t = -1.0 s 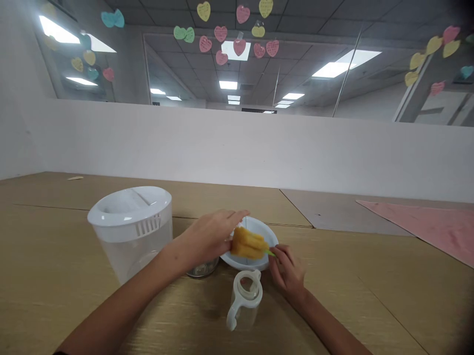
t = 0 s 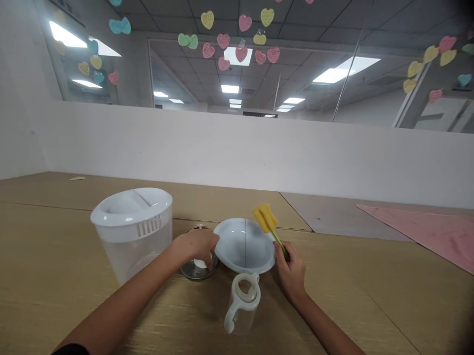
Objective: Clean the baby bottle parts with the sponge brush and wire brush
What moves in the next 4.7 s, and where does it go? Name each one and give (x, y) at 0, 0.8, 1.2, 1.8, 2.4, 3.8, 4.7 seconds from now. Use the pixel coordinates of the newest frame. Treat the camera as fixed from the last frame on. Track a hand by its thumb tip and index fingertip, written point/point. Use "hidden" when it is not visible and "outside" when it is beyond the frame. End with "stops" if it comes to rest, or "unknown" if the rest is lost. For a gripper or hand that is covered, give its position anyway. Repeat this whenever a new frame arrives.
white bottle collar with nipple: (200, 262) (199, 269) (195, 270) stops
left hand: (213, 268)/(219, 249) (209, 273)/(223, 244) (207, 275)/(221, 245) (203, 281)/(223, 248) (205, 282)/(223, 249) (200, 275)/(221, 245) (197, 274)/(220, 243)

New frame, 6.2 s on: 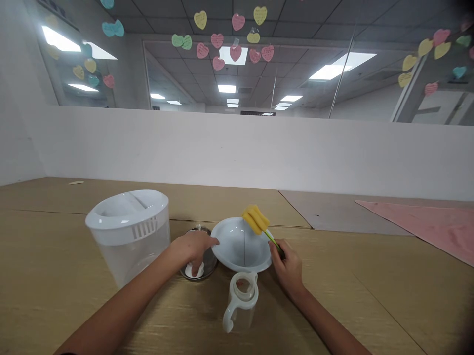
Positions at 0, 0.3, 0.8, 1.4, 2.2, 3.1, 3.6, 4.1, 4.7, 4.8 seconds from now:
clear baby bottle with white handles: (242, 301) (242, 301) (242, 301) (242, 301) (242, 301) (242, 301) (242, 301) (244, 305) (238, 291) (238, 285)
left hand: (191, 275)/(219, 243) (192, 276)/(219, 243) (191, 270)/(219, 247) (192, 265)/(219, 247) (194, 265)/(219, 246) (224, 242)/(217, 240) (262, 268)/(259, 249) (257, 329)/(255, 292) (249, 304)/(258, 271) (247, 295)/(255, 263)

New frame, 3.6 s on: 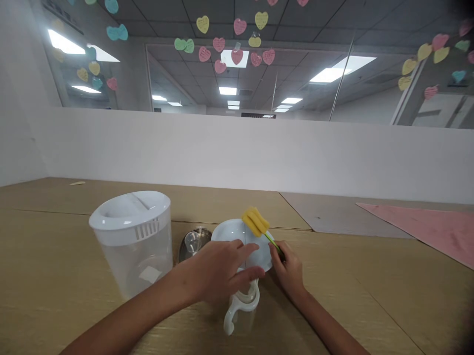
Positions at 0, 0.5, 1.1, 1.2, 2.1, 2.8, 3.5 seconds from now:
yellow sponge brush with green handle: (264, 232) (264, 231) (264, 232) (264, 232) (252, 241) (253, 242) (248, 241)
clear baby bottle with white handles: (244, 307) (245, 307) (240, 293) (239, 287) (223, 221) (218, 214) (217, 213)
left hand: (263, 270)/(260, 251) (259, 331)/(256, 294) (251, 305)/(259, 273) (248, 297)/(257, 264) (218, 225)/(235, 205) (231, 220)/(241, 219) (232, 219)/(237, 220)
right hand: (271, 246)/(268, 248) (272, 246)/(268, 248) (272, 246)/(268, 248) (272, 246)/(267, 247) (269, 253)/(264, 245) (269, 253)/(263, 244) (268, 254)/(259, 245)

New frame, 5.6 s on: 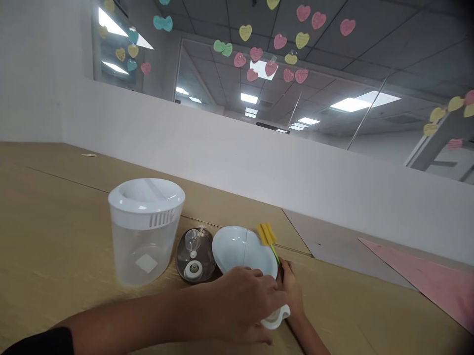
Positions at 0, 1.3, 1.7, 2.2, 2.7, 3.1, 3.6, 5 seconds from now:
yellow sponge brush with green handle: (271, 246) (270, 244) (270, 243) (270, 243) (270, 243) (271, 244) (271, 243) (278, 255)
clear baby bottle with white handles: (271, 314) (239, 308) stops
bottle straw with round disc: (196, 246) hidden hidden hidden hidden hidden hidden (269, 234)
left hand: (271, 339)/(279, 307) (201, 258)/(206, 250) (201, 256)/(208, 251) (200, 258)/(206, 251) (205, 251)/(207, 248) (220, 239)/(214, 241) (227, 238)/(218, 236) (243, 222)/(250, 220)

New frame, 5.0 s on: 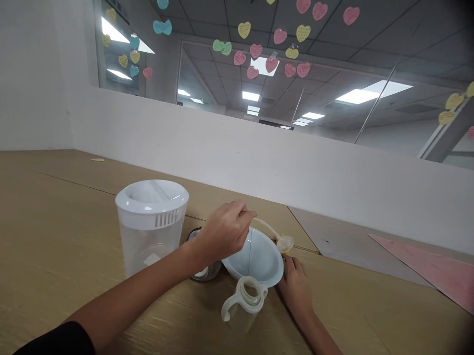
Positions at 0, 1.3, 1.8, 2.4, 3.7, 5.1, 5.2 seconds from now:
yellow sponge brush with green handle: (284, 253) (295, 280) stops
bottle straw with round disc: (273, 232) (250, 261) (257, 245) (255, 251) (244, 262) (243, 260) (242, 257)
thin wire brush: (250, 252) (256, 237) (271, 213) (265, 232) (272, 204) (263, 243) (260, 243)
left hand: (247, 220)/(254, 218) (257, 249)/(251, 259) (257, 252)/(245, 265) (256, 256)/(250, 264) (246, 270)/(246, 278) stops
right hand: (280, 267)/(279, 256) (252, 260)/(247, 263) (269, 230)/(258, 227) (257, 233)/(249, 231) (289, 247)/(277, 209) (261, 229)/(265, 257) (258, 231)/(264, 259)

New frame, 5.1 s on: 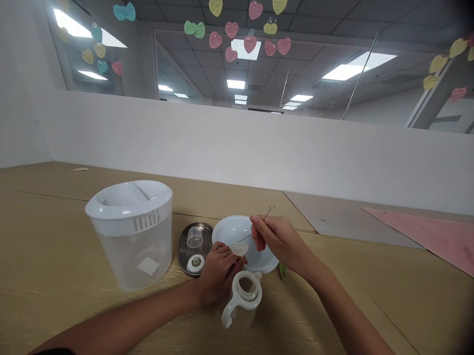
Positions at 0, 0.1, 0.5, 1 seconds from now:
thin wire brush: (253, 232) (251, 232) (252, 231) (262, 222)

